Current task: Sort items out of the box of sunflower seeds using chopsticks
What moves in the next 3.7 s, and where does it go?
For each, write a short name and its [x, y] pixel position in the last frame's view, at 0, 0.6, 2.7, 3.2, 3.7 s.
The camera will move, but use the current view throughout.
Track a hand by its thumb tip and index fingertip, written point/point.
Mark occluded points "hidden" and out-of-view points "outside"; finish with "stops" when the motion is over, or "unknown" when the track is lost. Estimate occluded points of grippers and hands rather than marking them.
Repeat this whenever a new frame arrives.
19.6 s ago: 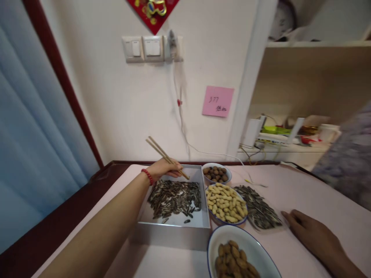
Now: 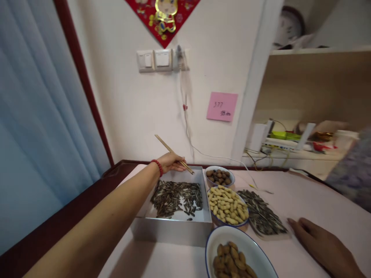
pair of wooden chopsticks: [174, 154] [253, 164] [181, 166] stops
left hand: [186, 158]/[187, 162] [271, 181]/[263, 183] [193, 183]/[188, 183] stops

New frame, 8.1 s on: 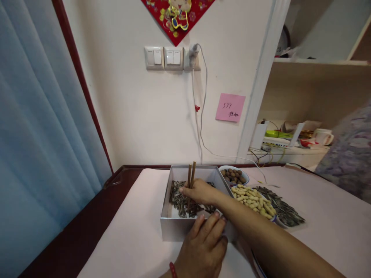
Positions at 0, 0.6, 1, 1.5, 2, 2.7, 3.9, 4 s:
pair of wooden chopsticks: [191, 185] [200, 167] [202, 168] [201, 170] [202, 167] [212, 157] [284, 160] [263, 159]
left hand: [226, 248]/[226, 241] [226, 252]/[226, 243] [226, 251]/[226, 243] [225, 252]/[226, 243] [211, 220]/[208, 220] [209, 221]/[199, 224] stops
right hand: [179, 188]/[185, 195] [189, 171]/[191, 170] [192, 172]/[194, 171] [191, 174]/[193, 172] [193, 171]/[195, 168] [198, 157]/[198, 159] [267, 152]/[261, 161] [242, 153]/[240, 163]

